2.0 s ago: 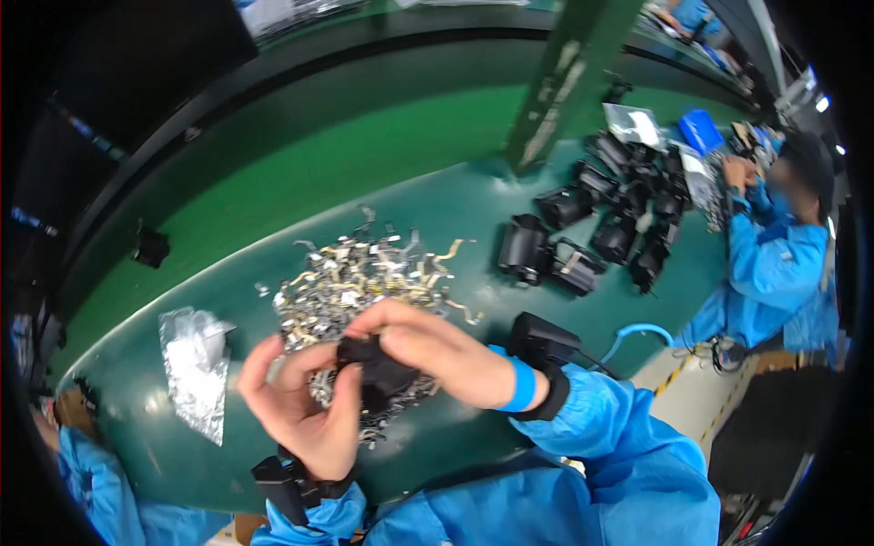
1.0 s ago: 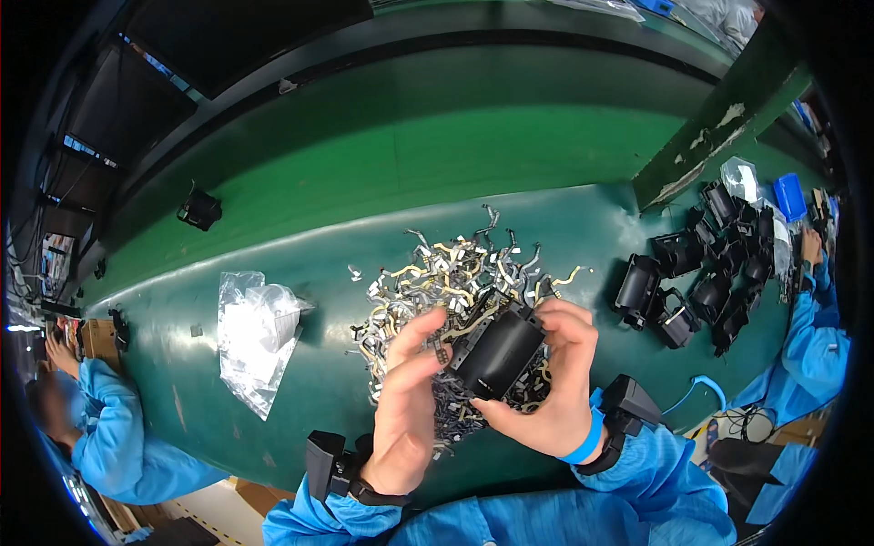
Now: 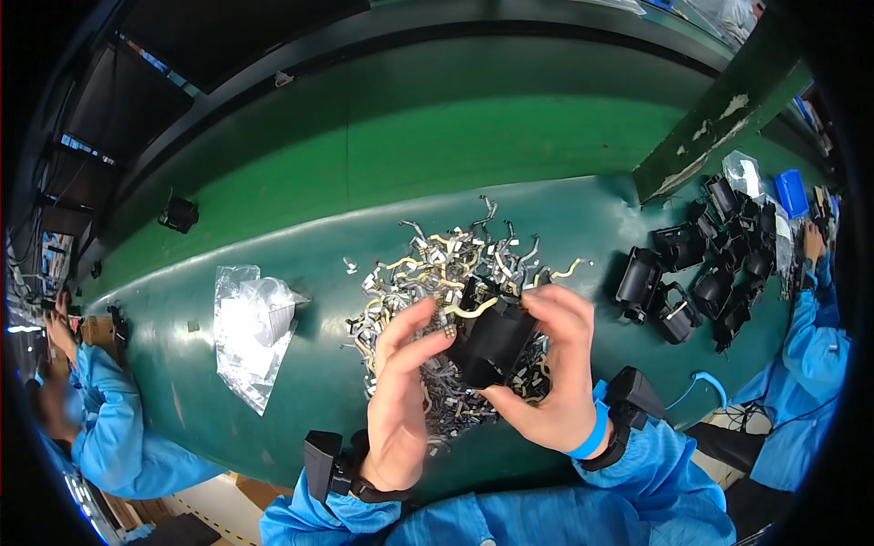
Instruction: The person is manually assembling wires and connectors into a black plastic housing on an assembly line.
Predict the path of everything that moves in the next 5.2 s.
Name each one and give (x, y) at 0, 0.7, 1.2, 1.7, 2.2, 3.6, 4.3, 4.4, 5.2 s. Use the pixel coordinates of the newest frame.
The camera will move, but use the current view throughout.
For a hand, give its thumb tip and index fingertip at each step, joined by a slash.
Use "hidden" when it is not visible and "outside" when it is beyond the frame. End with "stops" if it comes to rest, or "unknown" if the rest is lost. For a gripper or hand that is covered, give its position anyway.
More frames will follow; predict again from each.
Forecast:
black plastic housing: (490, 337) (485, 353) (485, 345) (478, 359) (479, 362) (473, 369) (477, 374) (476, 375) (484, 385)
yellow flex cable with connector: (470, 311) (507, 311) (497, 324) (486, 349) (503, 362) (477, 377) (480, 388) stops
left hand: (411, 431)/(441, 332) (461, 426)/(473, 339) (458, 437)/(467, 355) (492, 400)/(450, 357) (483, 399)/(473, 366) (470, 394)/(462, 382) (447, 394)/(445, 383) (443, 393)/(441, 383) (453, 400)/(448, 386)
right hand: (488, 383)/(531, 299) (477, 406)/(519, 317) (490, 389)/(508, 334) (481, 403)/(487, 353) (524, 363)/(521, 348) (490, 404)/(499, 367) (493, 409)/(504, 387) (493, 409)/(503, 387) (487, 419)/(484, 369)

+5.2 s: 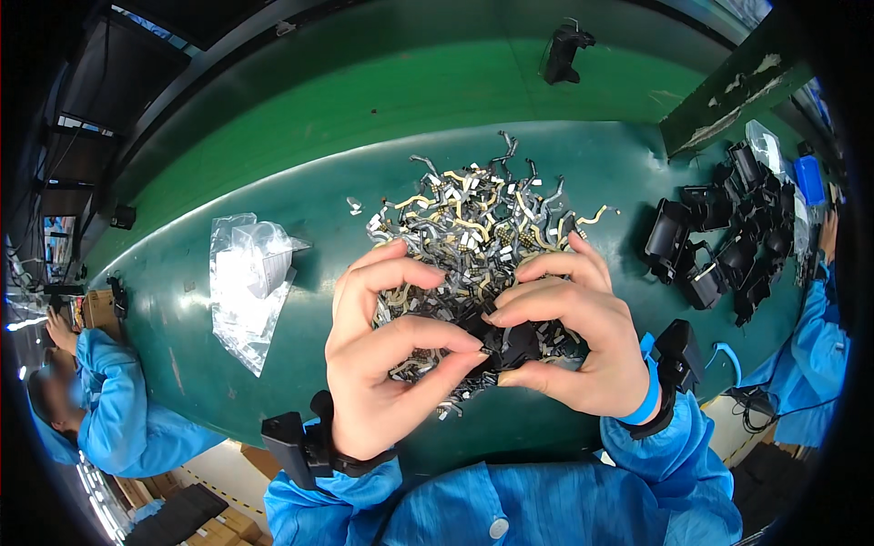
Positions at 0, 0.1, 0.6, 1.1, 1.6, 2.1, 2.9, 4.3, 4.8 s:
black plastic housing: (503, 341) (502, 342) (496, 339) (494, 251) (291, 121) stops
yellow flex cable with connector: (503, 340) (502, 340) (498, 360) hidden hidden hidden hidden hidden hidden
yellow flex cable with connector: hidden hidden hidden hidden hidden hidden (516, 298) (549, 282) (509, 340)
left hand: (467, 357)/(464, 341) (466, 358)/(463, 343) (470, 374)/(461, 351) (426, 331)/(399, 283) (388, 286)/(374, 249) (413, 292)/(412, 265) (481, 327)/(481, 312) (241, 272)/(234, 277) (405, 320)/(405, 303)
right hand: (505, 380)/(504, 322) (504, 383)/(502, 324) (501, 391)/(499, 343) (498, 280)/(503, 213) (574, 79)/(585, 47) (550, 259)/(546, 255) (501, 322)/(501, 308) (521, 310)/(526, 303) (515, 337)/(518, 342)

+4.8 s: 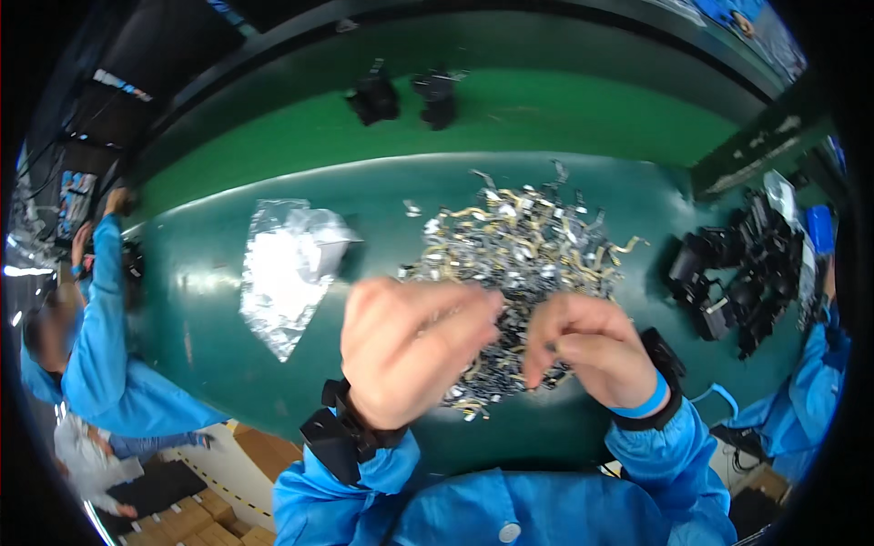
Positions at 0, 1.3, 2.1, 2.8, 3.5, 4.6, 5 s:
black plastic housing: (686, 263) (690, 269) (528, 336) (553, 298) (575, 297) (533, 316) (532, 302)
yellow flex cable with connector: (553, 347) (459, 341) (523, 329) (517, 268) (558, 265) (508, 274) (489, 258)
left hand: (462, 319)/(472, 301) (458, 345)/(457, 341) (510, 352)/(456, 242) (404, 409)/(479, 294) (471, 384)/(543, 298) (497, 296)/(463, 298) (498, 268)/(457, 264)
right hand: (559, 344)/(560, 350) (673, 305)/(691, 284) (557, 337)/(533, 327) (525, 349)/(588, 252) (524, 348)/(607, 260) (521, 352)/(560, 277) (523, 336)/(563, 260)

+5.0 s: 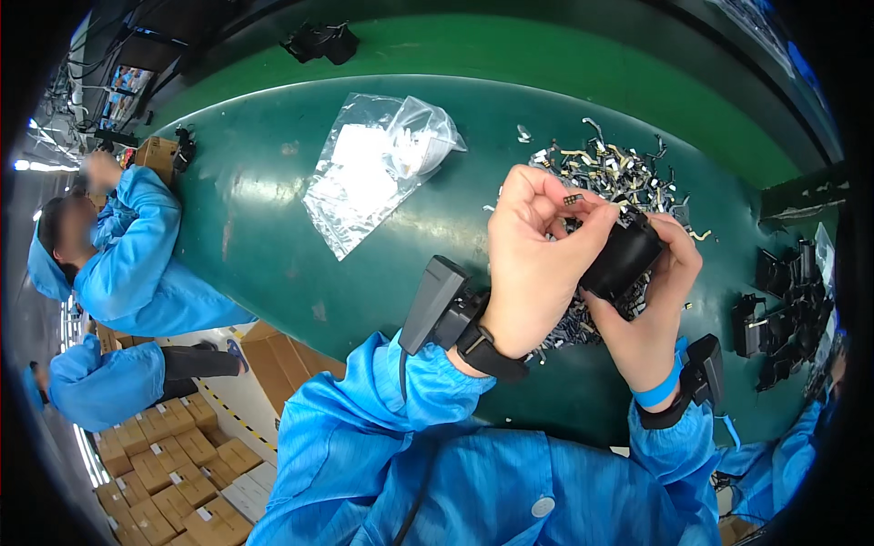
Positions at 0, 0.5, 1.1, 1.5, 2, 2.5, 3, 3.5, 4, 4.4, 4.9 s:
black plastic housing: (619, 255) (606, 265) (621, 256) (627, 251) (650, 239) (636, 257) (617, 263) (602, 259) (604, 278) (621, 279) (610, 271)
yellow flex cable with connector: (590, 203) (583, 232) (623, 217) (627, 216) (651, 223) (645, 229) (644, 238) (622, 254) (633, 275) (632, 260) (620, 272)
left hand: (598, 214)/(564, 198) (591, 240)/(548, 222) (596, 267)/(606, 220) (611, 293)/(620, 235) (591, 282)/(627, 242) (594, 306)/(622, 246) (600, 299)/(609, 245) (609, 311)/(590, 237) (597, 316)/(612, 269) (607, 339)/(610, 254) (603, 313)/(619, 260)
right hand: (595, 291)/(655, 224) (582, 306)/(638, 235) (587, 302)/(653, 228) (596, 298)/(657, 222) (624, 281)/(657, 227) (611, 300)/(655, 227) (595, 313)/(643, 233) (601, 337)/(646, 239) (651, 290)/(658, 275) (657, 281)/(665, 269) (622, 302)/(640, 261)

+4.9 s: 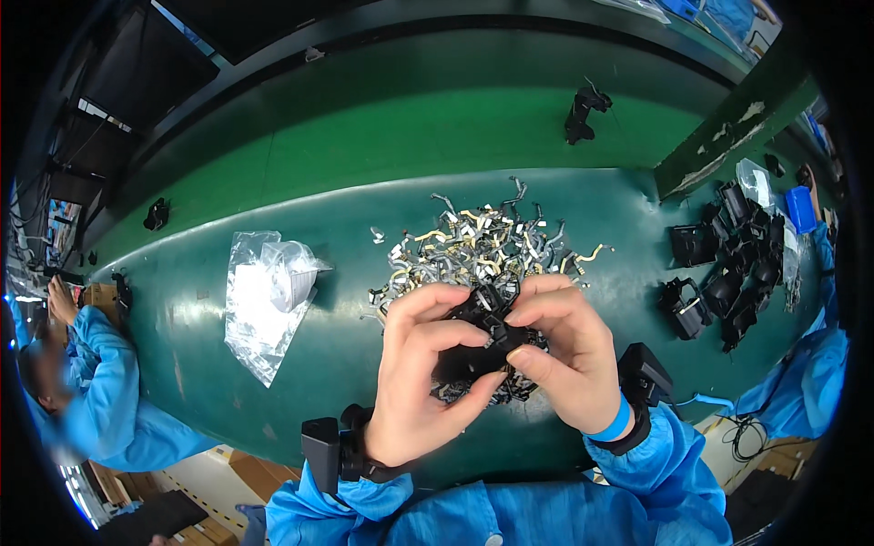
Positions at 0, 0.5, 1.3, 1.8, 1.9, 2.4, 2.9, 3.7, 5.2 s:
black plastic housing: (481, 339) (470, 339) (462, 350) (472, 337) (474, 334) (478, 345) (478, 362) (534, 109) (478, 106)
left hand: (494, 374)/(479, 331) (472, 351)/(469, 336) (466, 350)/(458, 346) (463, 351)/(451, 341) (462, 350)/(455, 333) (453, 349)/(447, 339) (465, 360)/(454, 342) (409, 302)/(396, 272) (489, 349)/(485, 338)
right hand: (506, 361)/(507, 320) (502, 364)/(505, 322) (500, 361)/(494, 333) (500, 353)/(493, 340) (503, 350)/(497, 337) (499, 354)/(495, 342) (498, 363)/(487, 352) (545, 93)/(547, 83) (498, 332)/(505, 323)

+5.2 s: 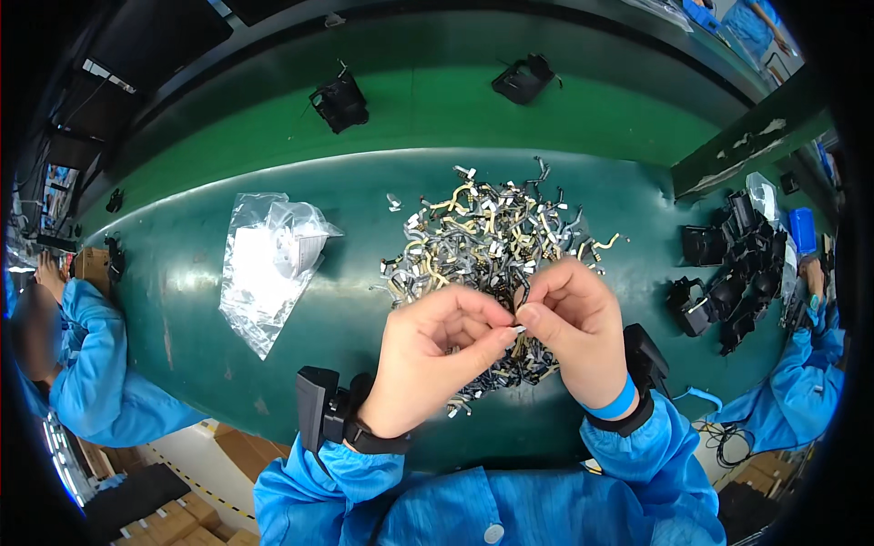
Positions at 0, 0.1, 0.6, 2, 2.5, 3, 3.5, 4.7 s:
yellow flex cable with connector: (523, 298) (519, 303) (518, 317) (529, 300) (549, 280) (550, 282) (518, 309) (433, 320)
left hand: (506, 329)/(501, 318) (507, 335)/(501, 323) (494, 327)/(492, 313) (433, 301)/(429, 291) (266, 248)/(262, 241) (260, 244)/(258, 237) (484, 338)/(500, 327) (417, 318)/(419, 316)
right hand: (518, 312)/(525, 302) (519, 315)/(526, 303) (512, 335)/(518, 329) (528, 319)/(529, 316) (545, 302)/(546, 304) (546, 299)/(550, 305) (533, 319)/(533, 347) (678, 306)/(723, 285)

